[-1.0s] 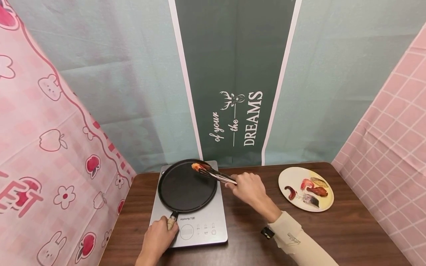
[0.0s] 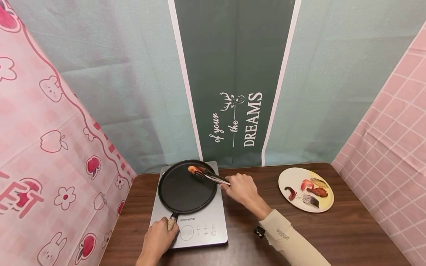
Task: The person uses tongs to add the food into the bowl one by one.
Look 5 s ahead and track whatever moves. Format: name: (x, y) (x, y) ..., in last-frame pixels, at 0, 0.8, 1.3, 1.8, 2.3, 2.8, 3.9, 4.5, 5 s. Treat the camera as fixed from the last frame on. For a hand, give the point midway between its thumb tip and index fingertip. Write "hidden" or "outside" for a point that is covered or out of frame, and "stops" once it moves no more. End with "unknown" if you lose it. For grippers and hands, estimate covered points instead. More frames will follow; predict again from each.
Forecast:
metal tongs with black tips: (214, 177) (214, 180) (214, 180) (216, 180) (218, 180) (219, 179) (224, 176) (229, 173) (233, 172)
right hand: (229, 187) (229, 190) (229, 191) (231, 190) (233, 189) (234, 189) (237, 184) (243, 177) (247, 178)

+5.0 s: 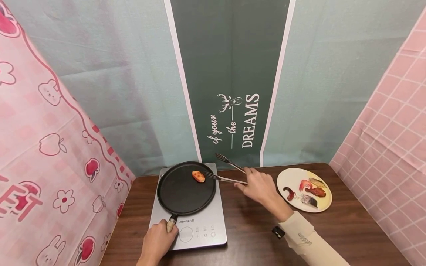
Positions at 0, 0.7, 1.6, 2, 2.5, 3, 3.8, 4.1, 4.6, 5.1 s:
metal tongs with black tips: (232, 173) (241, 172) (253, 172) (258, 172) (264, 172) (270, 173) (280, 173) (284, 175) (292, 178) (299, 182)
right hand: (245, 179) (254, 177) (267, 179) (272, 180) (278, 180) (285, 182) (296, 187) (300, 190) (308, 192) (314, 190)

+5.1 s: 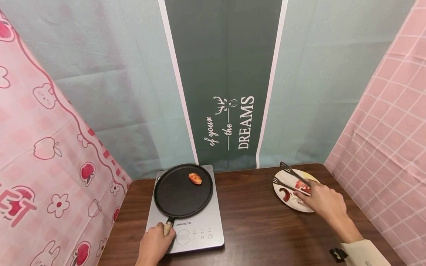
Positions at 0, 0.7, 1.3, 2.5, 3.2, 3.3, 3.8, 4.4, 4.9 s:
metal tongs with black tips: (294, 182) (298, 188) (302, 193) (301, 196) (300, 196) (300, 196) (301, 195) (303, 195) (305, 193)
right hand: (309, 190) (317, 199) (322, 203) (322, 207) (324, 208) stops

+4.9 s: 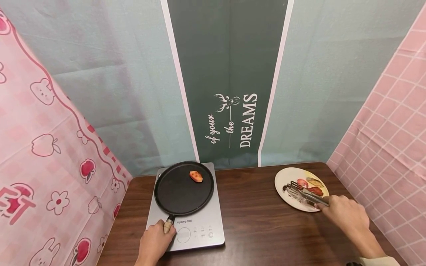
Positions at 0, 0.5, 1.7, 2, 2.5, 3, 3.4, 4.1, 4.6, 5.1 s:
metal tongs with black tips: (307, 194) (307, 190) (305, 184) (304, 181) (301, 179) (298, 177) (296, 176) (293, 174) stops
dark red curved octopus tentacle: (289, 188) (288, 184) (284, 176) (283, 174) (280, 172) (277, 170) (274, 168) (271, 166) (269, 165) (268, 164)
right hand: (328, 206) (329, 203) (323, 194) (322, 192) (319, 190) (313, 187) (313, 185) (310, 185) (308, 183) (306, 184)

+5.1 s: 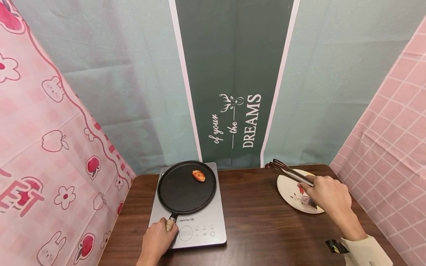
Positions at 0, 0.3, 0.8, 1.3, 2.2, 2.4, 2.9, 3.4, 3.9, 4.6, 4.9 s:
metal tongs with black tips: (293, 173) (291, 172) (286, 171) (282, 169) (274, 168) (272, 168) (267, 166) (262, 166) (258, 166) (253, 166) (250, 167)
dark red curved octopus tentacle: (270, 165) (268, 165) (264, 164) (261, 163) (252, 161) (250, 161) (245, 160) (241, 159) (237, 160) (232, 161) (229, 161)
right hand: (308, 185) (306, 186) (300, 181) (297, 180) (287, 176) (285, 176) (282, 177) (277, 176) (273, 177) (269, 177) (266, 177)

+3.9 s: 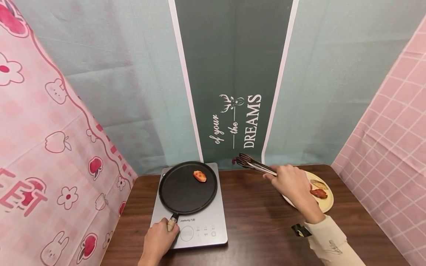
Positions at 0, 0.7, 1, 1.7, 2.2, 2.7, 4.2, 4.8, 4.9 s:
metal tongs with black tips: (258, 166) (253, 166) (251, 167) (246, 166) (243, 168) (239, 169) (223, 174) (221, 177) (220, 178)
dark red curved octopus tentacle: (238, 160) (233, 161) (230, 162) (226, 162) (223, 163) (219, 164) (204, 171) (202, 174) (201, 175)
right hand: (274, 177) (269, 177) (266, 177) (261, 176) (258, 176) (253, 178) (239, 183) (236, 187) (235, 188)

